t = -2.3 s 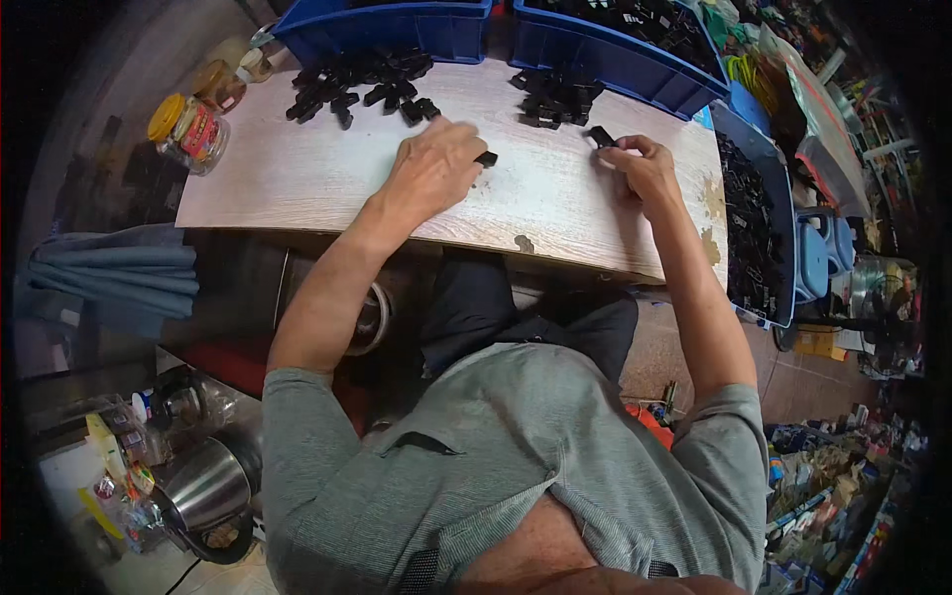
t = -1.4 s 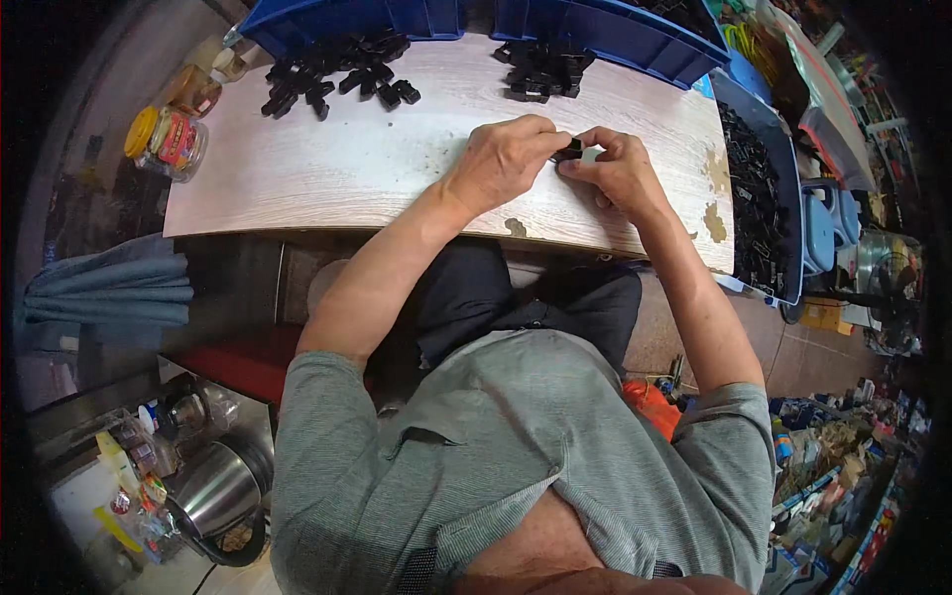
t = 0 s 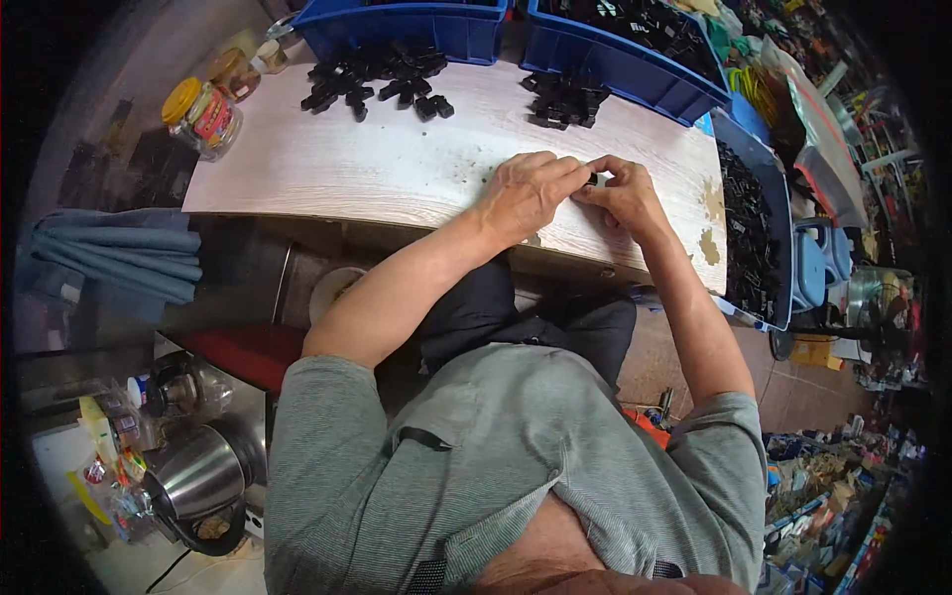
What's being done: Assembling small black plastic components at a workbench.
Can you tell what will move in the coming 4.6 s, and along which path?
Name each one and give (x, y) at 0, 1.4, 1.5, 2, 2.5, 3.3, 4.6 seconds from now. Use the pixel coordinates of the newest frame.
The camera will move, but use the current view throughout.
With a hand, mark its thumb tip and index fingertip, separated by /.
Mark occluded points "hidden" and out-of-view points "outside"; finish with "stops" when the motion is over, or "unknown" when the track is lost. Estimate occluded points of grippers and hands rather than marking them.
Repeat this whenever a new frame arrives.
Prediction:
black plastic housing: (591, 178) (610, 157) (652, 146) hidden hidden hidden hidden
black plastic insert: (424, 109) hidden hidden (466, 138) (471, 143) (579, 172) hidden
black plastic housing: hidden hidden hidden hidden (599, 121) (587, 174) hidden
black plastic insert: (442, 106) (442, 106) (442, 106) (442, 106) (442, 106) (442, 106) (478, 131)
left hand: (562, 181)/(585, 169) (418, 120)/(440, 102) (421, 126)/(440, 107) (443, 148)/(461, 135) (456, 153)/(463, 131) (571, 169)/(587, 157) (477, 134)/(481, 117)
right hand: (576, 191)/(584, 177) (617, 167)/(624, 166) (655, 154)/(659, 156) (597, 117)/(614, 124) (608, 119)/(609, 130) (579, 186)/(583, 172) (626, 139)/(638, 135)

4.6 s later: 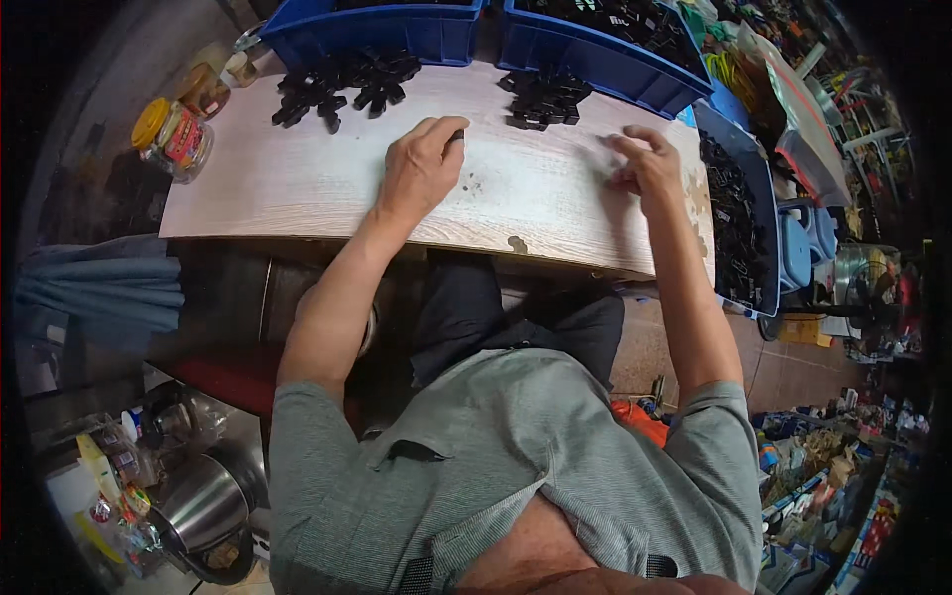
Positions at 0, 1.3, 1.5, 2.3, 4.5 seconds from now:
black plastic insert: (455, 137) (503, 134) (511, 146) hidden hidden
black plastic housing: hidden (518, 146) (521, 144) (533, 156) (685, 136)
left hand: (454, 140)/(457, 121) (503, 139)/(499, 125) (506, 149)/(504, 131) (501, 164)/(519, 152) (449, 145)/(443, 132)
right hand: (607, 136)/(619, 130) (513, 167)/(519, 170) (527, 162)/(533, 142) (518, 170)/(524, 156) (567, 120)/(576, 114)

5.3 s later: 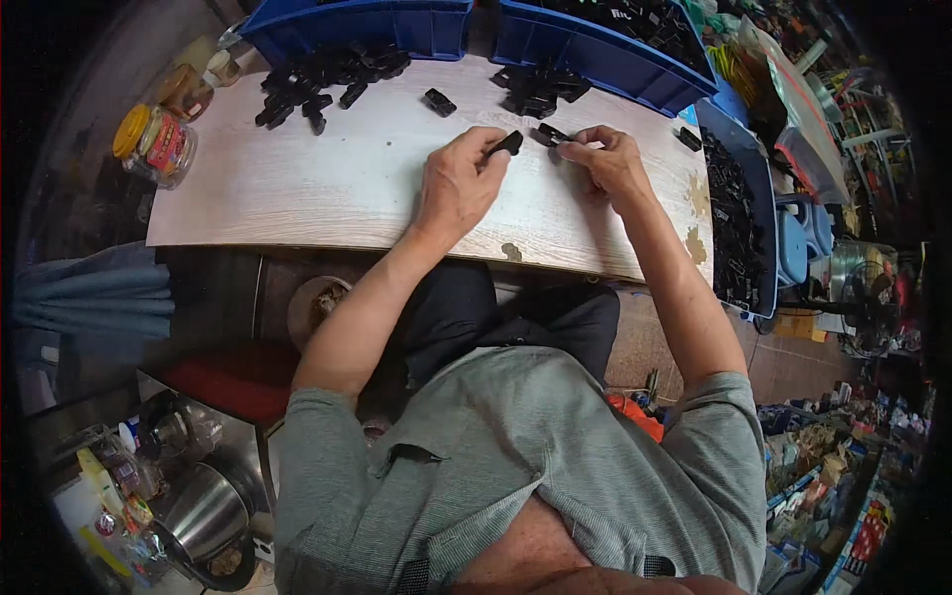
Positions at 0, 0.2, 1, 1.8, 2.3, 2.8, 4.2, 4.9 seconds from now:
black plastic insert: (506, 144) (523, 132) hidden (537, 160) hidden hidden hidden hidden
black plastic housing: (553, 135) (540, 141) (548, 145) (545, 160) (544, 160) (557, 161) hidden hidden
black plastic insert: (439, 101) (439, 101) (439, 101) (439, 101) (439, 101) (439, 101) (470, 122) (470, 122)
left hand: (501, 153)/(499, 138) (522, 140)/(519, 123) (527, 155)/(539, 142) (523, 163)/(536, 148) (521, 164)/(540, 148) (527, 167)/(551, 152) (449, 129)/(462, 111) (455, 131)/(461, 113)
right hand: (559, 145)/(572, 144) (541, 162)/(553, 167) (535, 163)/(543, 140) (530, 174)/(538, 157) (530, 173)/(536, 156) (533, 173)/(540, 160) (580, 90)/(592, 102) (573, 86)/(581, 95)

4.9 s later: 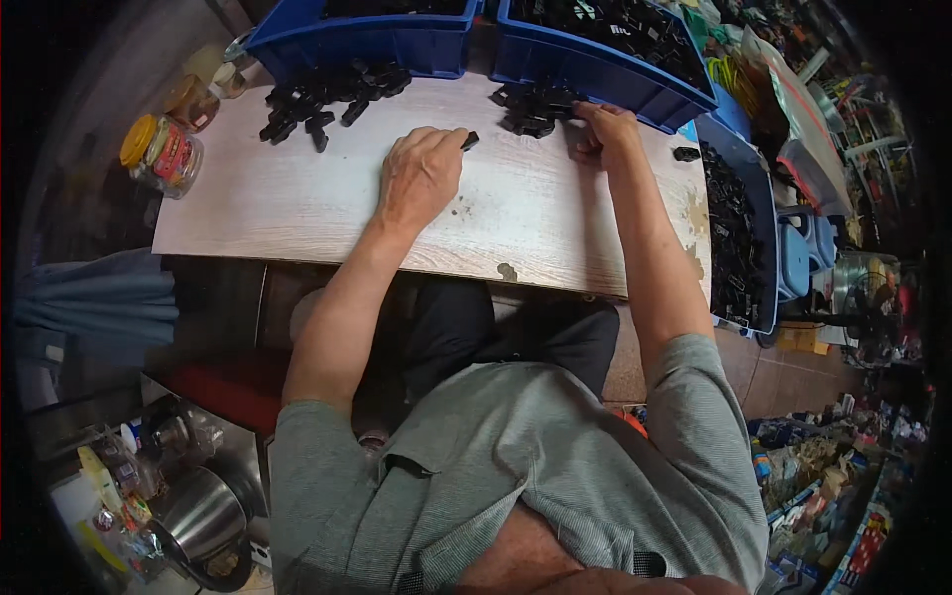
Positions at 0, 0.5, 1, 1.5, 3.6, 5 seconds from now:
black plastic insert: (469, 141) (464, 139) (534, 151) (548, 166) hidden hidden
black plastic housing: hidden (561, 156) (547, 165) (546, 174) (676, 152) (676, 152)
black plastic insert: hidden hidden hidden hidden (405, 122) (459, 138)
black plastic housing: hidden (560, 137) (558, 145) (558, 145) (552, 164) (513, 162)
left hand: (454, 150)/(460, 132) (459, 148)/(461, 126) (523, 157)/(530, 138) (535, 172)/(549, 156) (538, 170)/(549, 146) (443, 149)/(447, 133)
right hand: (572, 103)/(580, 112) (561, 161)/(573, 164) (546, 178)/(559, 166) (545, 184)/(553, 175) (557, 161)/(565, 164) (520, 173)/(526, 159)

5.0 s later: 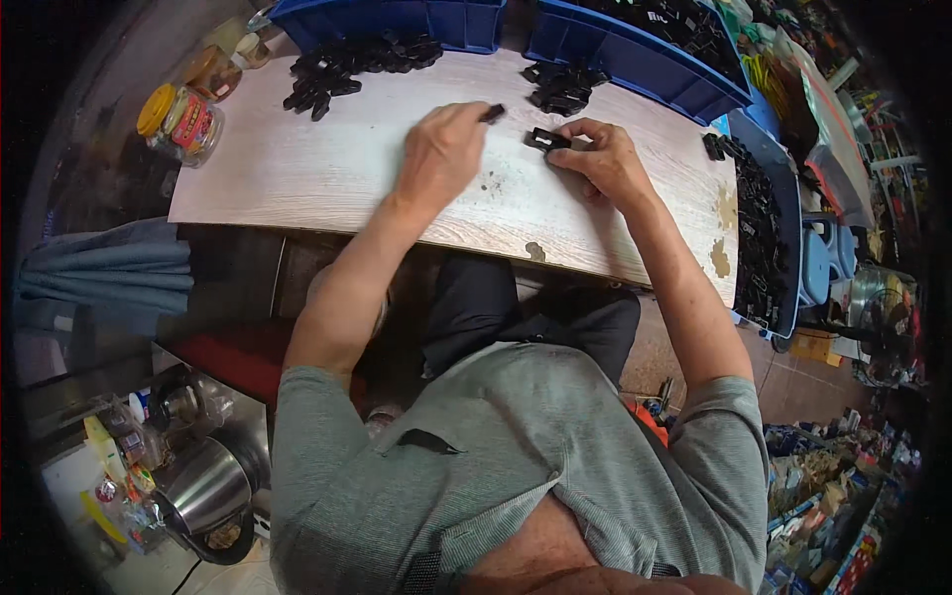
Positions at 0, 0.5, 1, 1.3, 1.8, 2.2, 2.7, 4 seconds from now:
black plastic insert: (492, 113) (553, 145) hidden hidden hidden hidden hidden hidden
black plastic housing: (547, 140) (561, 148) (567, 149) (560, 140) (680, 134) (701, 135) stops
black plastic insert: hidden hidden (340, 88) (340, 88) (389, 112) (415, 94) (449, 106) hidden
black plastic housing: hidden hidden hidden hidden hidden (570, 107) (559, 113) (577, 136)
left hand: (475, 123)/(480, 107) (538, 143)/(558, 132) (542, 154)/(561, 143) (337, 100)/(346, 72) (380, 114)/(382, 98) (407, 94)/(397, 93) (438, 115)/(443, 96) (543, 146)/(565, 127)
right hand: (553, 152)/(559, 139) (554, 159)/(560, 146) (557, 162)/(564, 150) (563, 151)/(573, 146) (681, 129)/(683, 129) (581, 113)/(592, 101) (560, 126)/(574, 118) (557, 148)/(562, 133)

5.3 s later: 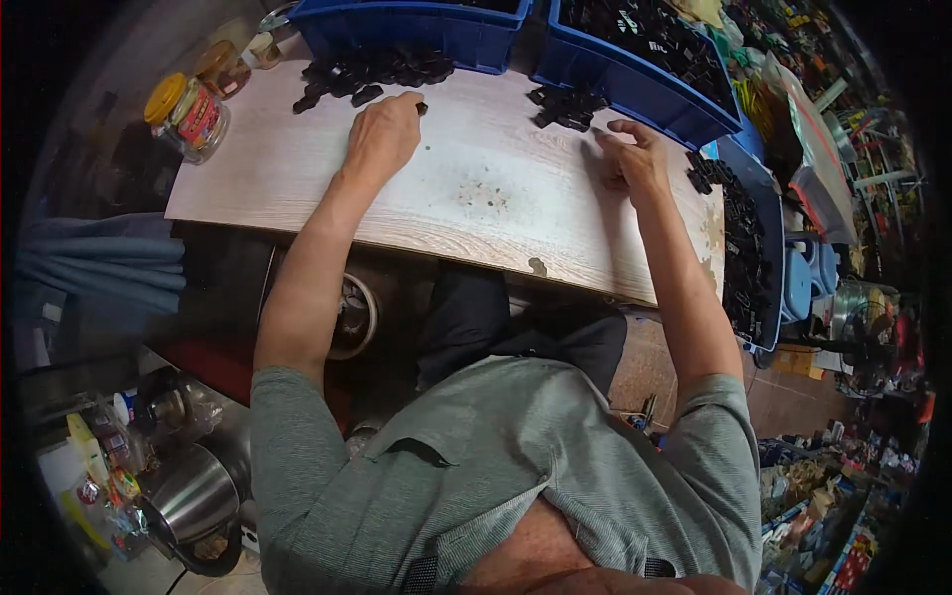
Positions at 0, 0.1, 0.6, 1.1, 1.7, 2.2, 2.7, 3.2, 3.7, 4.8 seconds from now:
black plastic insert: (421, 109) (419, 112) (443, 130) (470, 132) (554, 141) hidden hidden hidden hidden hidden
black plastic housing: (574, 123) (574, 123) (573, 131) (570, 137) (564, 148) (577, 153) (573, 158) (673, 155) hidden hidden
black plastic insert: (366, 94) (366, 94) (366, 94) (366, 94) (366, 94) (366, 94) (366, 94) (402, 103) (439, 115) (554, 146)
black plastic housing: hidden hidden (558, 125) (558, 125) (558, 125) (558, 125) (558, 125) (558, 125) (558, 125) (570, 148)
left hand: (407, 108)/(416, 97) (398, 109)/(411, 95) (421, 131)/(434, 118) (452, 136)/(456, 129) (542, 144)/(545, 129) (553, 148)/(572, 137) (544, 163)/(563, 149) (363, 102)/(367, 92) (428, 110)/(428, 97) (542, 145)/(557, 136)
right hand: (601, 134)/(610, 125) (591, 132)/(599, 121) (573, 139)/(582, 139) (566, 146)/(581, 150) (557, 154)/(564, 138) (556, 161)/(566, 150) (554, 167)/(564, 154) (675, 163)/(676, 163) (619, 148)/(626, 143) (547, 161)/(553, 147)

